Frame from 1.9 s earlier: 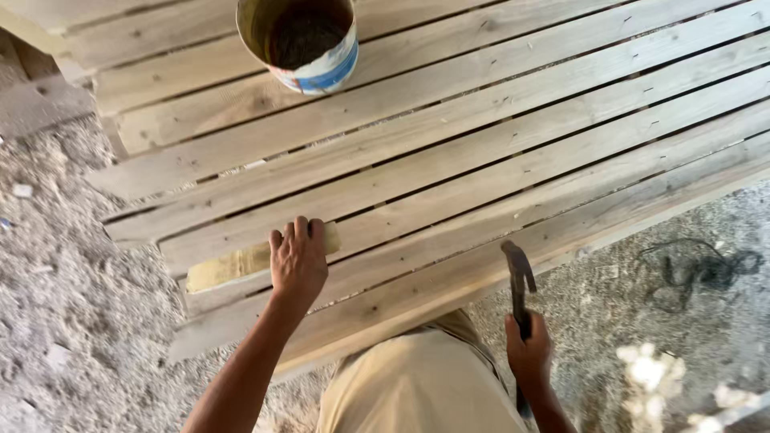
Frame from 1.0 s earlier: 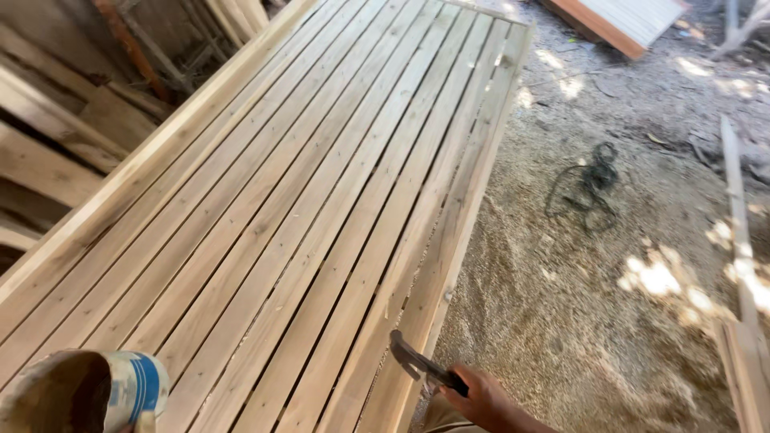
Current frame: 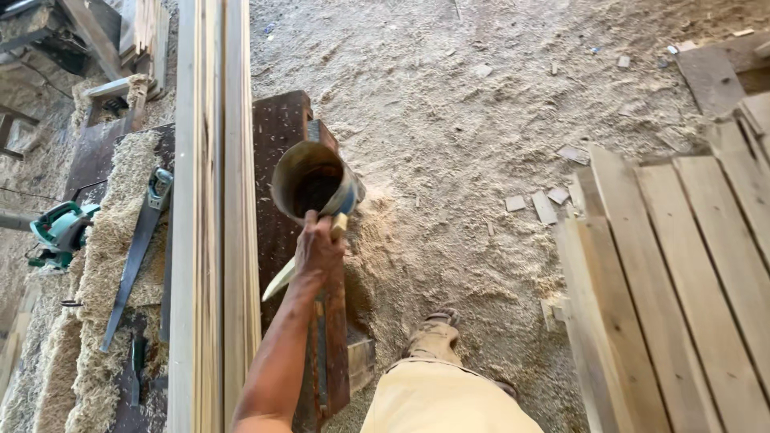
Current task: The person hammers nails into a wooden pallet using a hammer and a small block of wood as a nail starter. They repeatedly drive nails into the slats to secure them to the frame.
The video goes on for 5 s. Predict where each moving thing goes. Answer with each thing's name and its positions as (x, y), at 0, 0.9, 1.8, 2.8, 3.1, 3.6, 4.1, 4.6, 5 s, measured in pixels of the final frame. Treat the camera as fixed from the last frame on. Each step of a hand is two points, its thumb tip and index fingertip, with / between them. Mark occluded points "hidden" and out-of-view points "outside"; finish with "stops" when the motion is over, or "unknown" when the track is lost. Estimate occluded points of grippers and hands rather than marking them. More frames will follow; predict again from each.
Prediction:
white and blue can of nails: (315, 183) (267, 241) hidden hidden hidden hidden hidden hidden hidden
small pale wood block: (301, 261) (197, 274) hidden hidden hidden hidden hidden hidden hidden
left hand: (338, 232)/(334, 224) (248, 253)/(229, 255) (680, 320)/(708, 298) (730, 334)/(769, 283) (737, 330)/(769, 277) stops

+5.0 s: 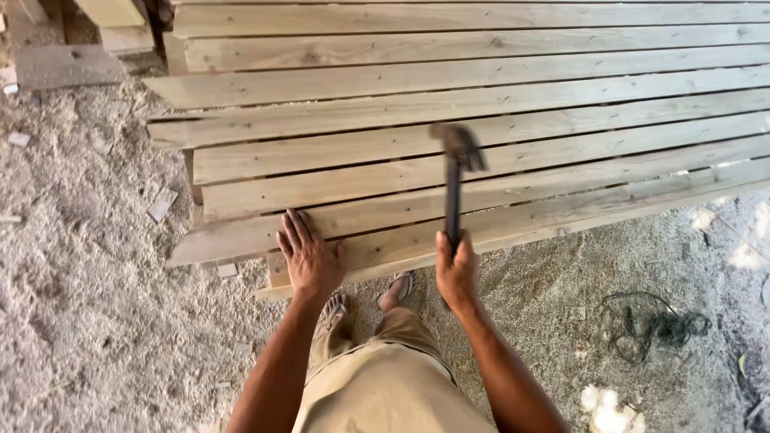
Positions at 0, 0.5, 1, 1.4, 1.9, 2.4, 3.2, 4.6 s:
claw hammer with black handle: (454, 198) (411, 187) (429, 161) (421, 154) (410, 134) (540, 77) (412, 124) (431, 68)
left hand: (341, 243)/(297, 212) (347, 245)/(302, 214) (344, 250)/(301, 218) (342, 251)/(299, 216) (329, 239)/(285, 207) (328, 144)/(293, 113) (342, 134)/(311, 100) (345, 124)/(312, 85)
right hand: (439, 238)/(444, 242) (412, 208)/(421, 212) (424, 189)/(428, 200) (416, 166)/(423, 175) (411, 169)/(423, 173) (461, 123)/(459, 131) (409, 156)/(417, 163) (422, 96)/(426, 108)

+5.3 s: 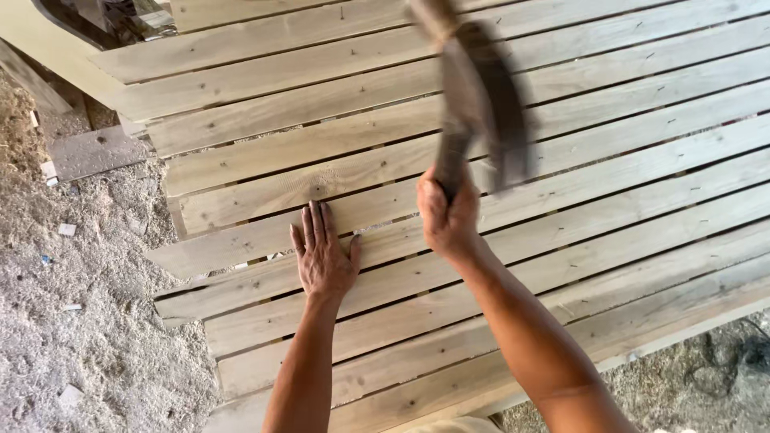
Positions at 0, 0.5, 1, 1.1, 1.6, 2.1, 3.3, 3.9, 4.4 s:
claw hammer with black handle: (457, 138) (433, 123) (469, 41) (440, 51) outside (409, 50) outside outside outside
right hand: (422, 182)/(425, 185) (413, 167)/(421, 174) (437, 120)/(435, 128) (417, 117)/(420, 125) (425, 56)/(427, 77) (402, 75)/(411, 92) outside/(404, 7) outside outside/(388, 9)

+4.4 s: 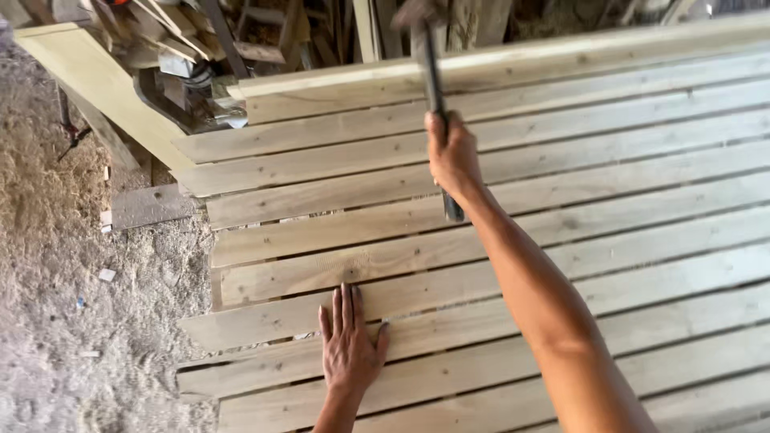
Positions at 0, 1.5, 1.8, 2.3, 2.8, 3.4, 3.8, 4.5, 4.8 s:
claw hammer with black handle: (436, 99) (435, 116) (420, 118) (439, 200) (511, 234) (589, 109) (612, 74) (556, 150) (614, 109)
left hand: (384, 321)/(351, 285) (387, 322)/(353, 286) (390, 317)/(355, 280) (387, 321)/(355, 284) (483, 299)/(452, 266) (498, 298)/(467, 264) stops
right hand: (433, 116)/(436, 128) (425, 136)/(434, 150) (416, 135)/(429, 148) (433, 207)/(446, 215) (514, 241)/(517, 249) (584, 112)/(590, 120) (592, 110)/(592, 120) (552, 142)/(563, 153) (608, 133)/(605, 144)

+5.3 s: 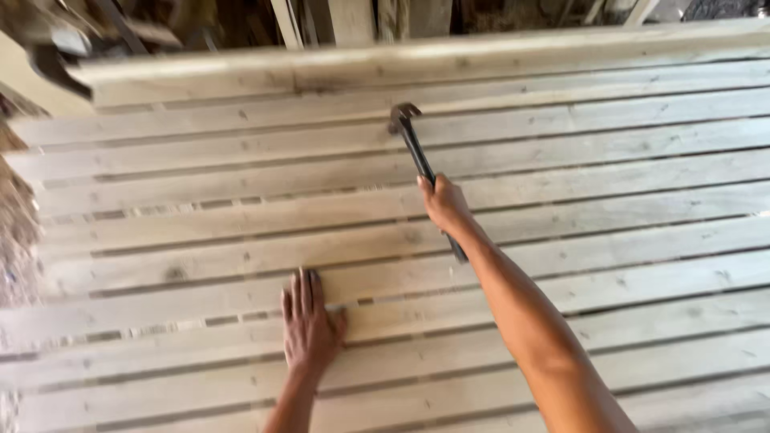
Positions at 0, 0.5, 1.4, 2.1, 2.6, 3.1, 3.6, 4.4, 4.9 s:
claw hammer with black handle: (425, 172) (429, 188) (463, 152) (520, 174) (455, 221) (432, 255) (573, 311) (438, 262) (543, 366)
right hand: (416, 178)/(429, 190) (420, 188)/(434, 199) (448, 211)/(453, 216) (491, 234)/(485, 238) (451, 241)/(455, 252) (429, 261)/(442, 266) (513, 335)/(504, 318) (439, 281)/(453, 290) (497, 370)/(494, 356)

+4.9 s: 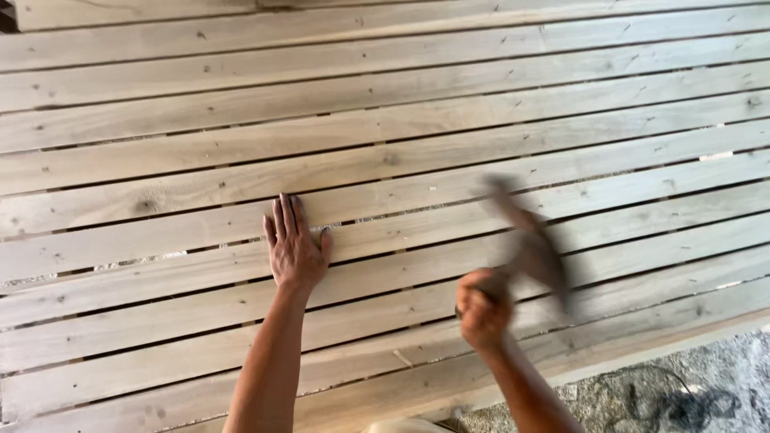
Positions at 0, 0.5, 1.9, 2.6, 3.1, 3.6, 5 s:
claw hammer with black handle: (508, 271) (530, 254) (437, 289) (441, 302) (442, 299) (458, 246) (558, 339)
left hand: (326, 227)/(290, 192) (327, 228)/(291, 193) (353, 271)/(319, 239) (347, 279)/(312, 249) (364, 335)/(324, 322) (380, 386)/(354, 372) (371, 390)/(354, 382)
right hand: (466, 276)/(463, 266) (466, 268)/(463, 261) (440, 303)/(448, 304) (451, 322)/(462, 322) (456, 312)/(461, 307) (483, 303)/(477, 301) (520, 384)/(498, 370)

